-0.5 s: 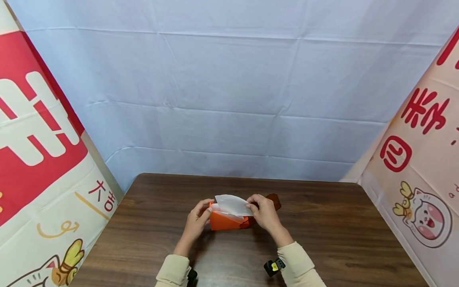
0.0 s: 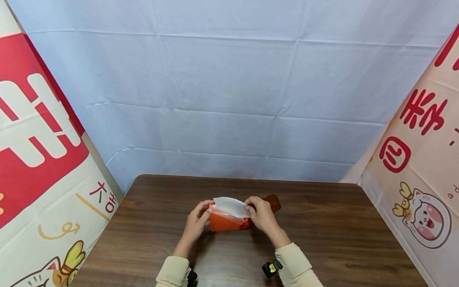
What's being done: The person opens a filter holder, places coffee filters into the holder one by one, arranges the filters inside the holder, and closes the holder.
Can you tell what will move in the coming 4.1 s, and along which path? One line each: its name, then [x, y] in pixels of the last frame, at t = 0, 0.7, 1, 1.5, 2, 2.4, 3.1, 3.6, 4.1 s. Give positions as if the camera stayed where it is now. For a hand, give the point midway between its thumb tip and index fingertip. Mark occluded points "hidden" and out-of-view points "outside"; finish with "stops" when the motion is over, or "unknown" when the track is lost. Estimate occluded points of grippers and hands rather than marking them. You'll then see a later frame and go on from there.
right hand: [250, 207] [245, 210] [245, 211] [245, 215] [243, 217] [243, 218] [241, 217] [244, 218] [251, 211]

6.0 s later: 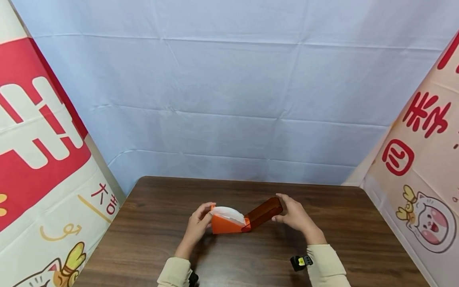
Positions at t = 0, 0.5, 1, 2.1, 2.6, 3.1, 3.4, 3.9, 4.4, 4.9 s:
left hand: [220, 208] [220, 207] [222, 216] [221, 217] stops
right hand: [280, 205] [278, 208] [279, 210] [263, 206] [256, 209] [250, 215] [246, 218] [241, 219] stops

